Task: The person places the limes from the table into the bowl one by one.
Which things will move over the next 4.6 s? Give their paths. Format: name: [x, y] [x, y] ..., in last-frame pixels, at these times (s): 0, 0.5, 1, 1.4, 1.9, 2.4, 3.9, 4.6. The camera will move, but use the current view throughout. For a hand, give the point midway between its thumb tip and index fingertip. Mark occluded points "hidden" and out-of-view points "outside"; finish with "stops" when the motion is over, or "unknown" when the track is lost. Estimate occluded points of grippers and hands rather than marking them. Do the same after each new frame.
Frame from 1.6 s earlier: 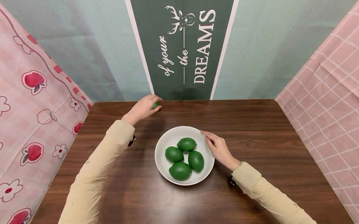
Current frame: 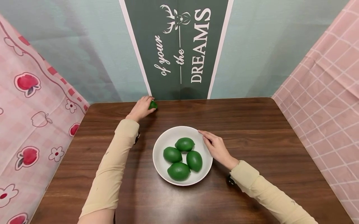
green lime: [151, 105] [151, 105] [152, 107] [152, 107] [149, 111] [148, 112] [150, 118] [150, 122]
left hand: [157, 104] [156, 104] [158, 105] [157, 106] [155, 111] [152, 112] [156, 119] [158, 123]

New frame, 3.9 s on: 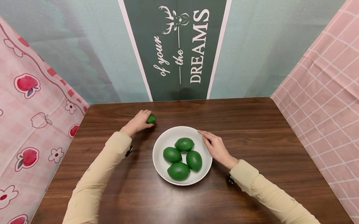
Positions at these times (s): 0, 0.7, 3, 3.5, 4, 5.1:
green lime: [149, 118] [150, 122] [162, 130] [168, 133] [173, 137] [175, 142]
left hand: [155, 119] [157, 123] [171, 132] [176, 135] [181, 139] [183, 144]

